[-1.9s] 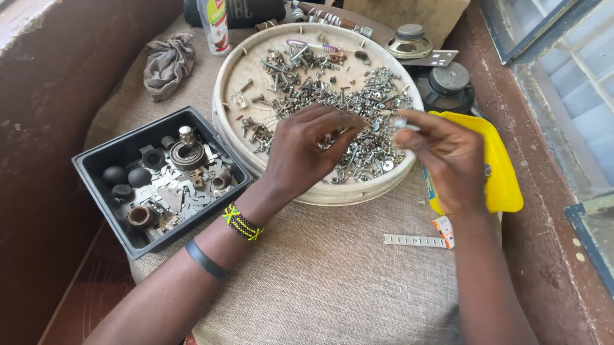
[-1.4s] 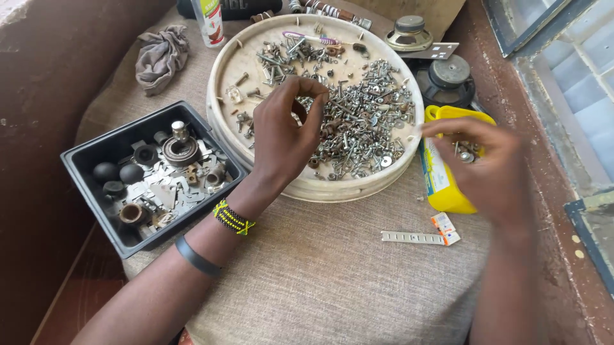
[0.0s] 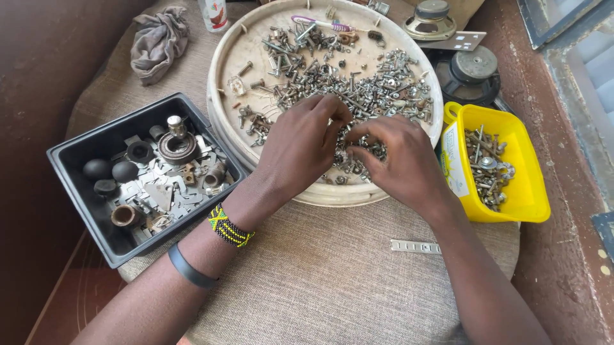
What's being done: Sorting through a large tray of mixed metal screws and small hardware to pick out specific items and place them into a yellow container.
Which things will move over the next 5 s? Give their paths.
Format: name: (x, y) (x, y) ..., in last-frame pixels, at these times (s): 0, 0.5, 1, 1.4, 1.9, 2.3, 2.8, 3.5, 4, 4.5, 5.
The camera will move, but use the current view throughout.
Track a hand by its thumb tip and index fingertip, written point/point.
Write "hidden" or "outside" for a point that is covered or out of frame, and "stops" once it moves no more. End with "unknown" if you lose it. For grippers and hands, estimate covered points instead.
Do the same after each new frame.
dark rusty screw: hidden (361, 115) (530, 150) (517, 143) hidden hidden hidden hidden hidden hidden hidden
round-headed metal screw: hidden hidden hidden hidden hidden hidden (374, 124) (436, 127) hidden hidden hidden
small dark screw: hidden hidden hidden hidden hidden hidden hidden hidden (374, 116) (503, 136) hidden
left hand: (336, 124)/(344, 117) (359, 118)/(356, 110) (354, 162)/(339, 149) (347, 162)/(332, 155) (355, 117)/(339, 118) (350, 103)/(342, 99) (367, 122)/(369, 116) (385, 133)/(384, 117) (371, 120)/(371, 105) (310, 74)/(331, 83) (282, 66)/(308, 81)
right hand: (348, 148)/(345, 133) (365, 124)/(368, 101) (526, 157)/(533, 140) (522, 158)/(525, 139) (408, 153)/(397, 137) (389, 151)/(381, 145) (377, 131)/(387, 113) (451, 135)/(444, 122) (378, 147)/(381, 117) (498, 140)/(508, 129) (395, 168)/(390, 139)

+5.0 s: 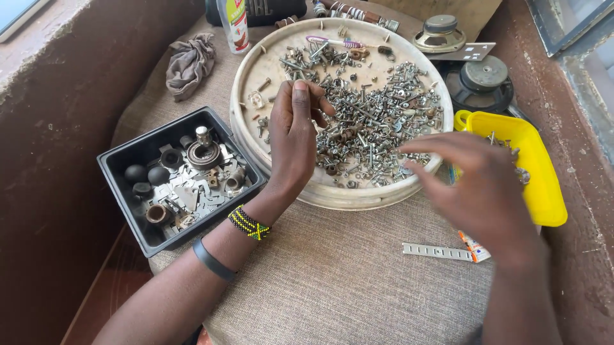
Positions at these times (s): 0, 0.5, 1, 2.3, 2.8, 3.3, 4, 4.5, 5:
grey steel bolt: hidden hidden hidden (378, 131) (427, 119) hidden hidden hidden hidden
left hand: (301, 83)/(323, 96) (315, 89)/(329, 101) (303, 150)/(310, 136) (364, 115)/(361, 115) (383, 124)/(394, 108) (348, 132)/(365, 121) (312, 140)/(318, 131) (308, 149)/(330, 129) (329, 146)/(341, 132)
right hand: (406, 174)/(400, 146) (323, 182)/(332, 165) (356, 162)/(354, 142) (372, 142)/(389, 133) (408, 126)/(420, 113) (557, 152)/(581, 107) (333, 164)/(336, 137) (387, 139)/(372, 130) (376, 136)/(367, 128)

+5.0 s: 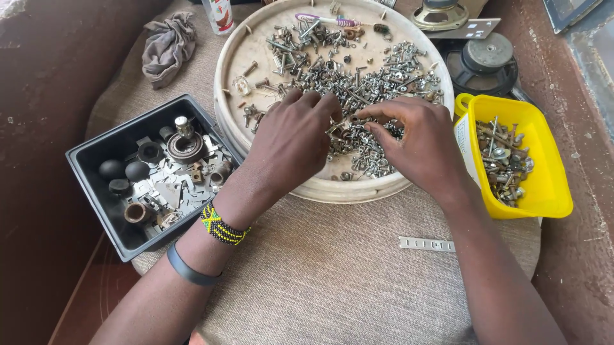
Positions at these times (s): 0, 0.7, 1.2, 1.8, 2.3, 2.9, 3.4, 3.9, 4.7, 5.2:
left hand: (319, 133)/(332, 118) (327, 144)/(327, 133) (341, 114)/(341, 95) (351, 114)/(350, 103) (354, 127)/(365, 99) (291, 127)/(327, 104) (297, 130)/(318, 88) (304, 129)/(327, 95) (328, 92)/(357, 110) (338, 104)/(359, 116)
right hand: (370, 121)/(360, 113) (370, 124)/(354, 116) (368, 114)/(365, 104) (362, 113)/(358, 101) (367, 124)/(362, 116) (525, 133)/(543, 103) (347, 153)/(330, 140) (350, 151)/(338, 136) (358, 121)/(350, 102) (358, 116)/(351, 97)

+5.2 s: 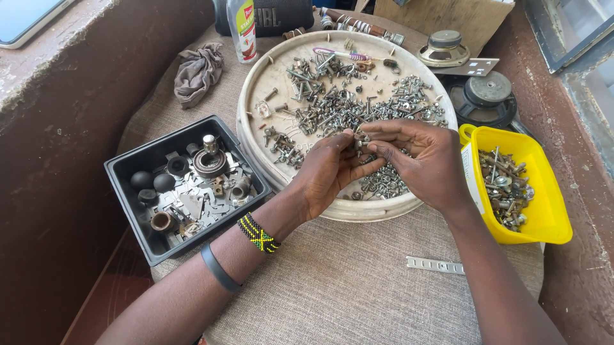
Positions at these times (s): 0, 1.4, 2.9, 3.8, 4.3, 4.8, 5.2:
silver wide-headed screw: (362, 139) (377, 143) (358, 159) (514, 186) hidden hidden hidden
shiny flanged screw: hidden hidden hidden hidden hidden (400, 141) (506, 188)
left hand: (352, 131)/(371, 142) (362, 134)/(379, 142) (358, 125)/(380, 148) (356, 132)/(376, 145) (359, 121)/(373, 151) (349, 115)/(388, 143) (333, 120)/(359, 120)
right hand: (371, 143)/(366, 126) (384, 146)/(385, 139) (364, 162)/(369, 150) (523, 199)/(523, 188) (385, 173)/(383, 148) (397, 160)/(400, 132) (517, 199)/(518, 186)

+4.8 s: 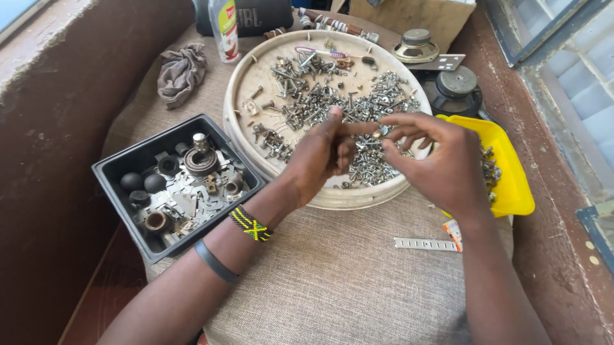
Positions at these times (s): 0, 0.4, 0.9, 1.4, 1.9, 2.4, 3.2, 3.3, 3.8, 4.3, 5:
shiny flanged screw: (384, 129) (479, 169) hidden hidden hidden hidden hidden hidden hidden hidden hidden
small silver screw: hidden hidden hidden hidden hidden hidden (410, 143) (459, 145) hidden hidden hidden
left hand: (335, 108)/(372, 133) (319, 114)/(344, 113) (332, 132)/(341, 114) (321, 115)/(334, 102) (327, 116)/(337, 109) (344, 112)/(362, 114) (348, 115)/(367, 113) (325, 125)/(344, 102) (336, 122)/(343, 107) (342, 128)/(350, 111) (333, 122)/(348, 117)
right hand: (382, 147)/(384, 121) (489, 177)/(489, 166) (435, 181)/(427, 167) (327, 175)/(326, 167) (432, 170)/(441, 148) (460, 171)/(463, 159) (415, 145)/(415, 145) (462, 149)/(463, 144) (392, 164)/(387, 147) (351, 142)/(350, 139) (338, 154)/(337, 143)

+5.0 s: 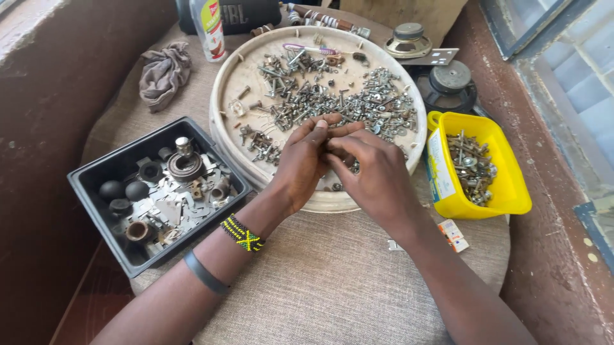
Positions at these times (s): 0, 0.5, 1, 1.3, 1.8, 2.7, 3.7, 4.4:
slim silver screw: hidden hidden (326, 128) (328, 128) (344, 123) hidden hidden hidden
left hand: (322, 123)/(338, 117) (332, 134)/(344, 123) (331, 129)/(343, 122) (335, 128)/(345, 124) (349, 124)/(358, 116) (320, 109)/(334, 101) (297, 103)/(311, 101) (307, 112)/(322, 113)
right hand: (328, 157)/(326, 146) (335, 156)/(331, 149) (478, 147)/(486, 138) (530, 178)/(530, 161) (367, 168)/(370, 124) (369, 181)/(363, 155) (350, 183)/(339, 174) (387, 167)/(387, 159)

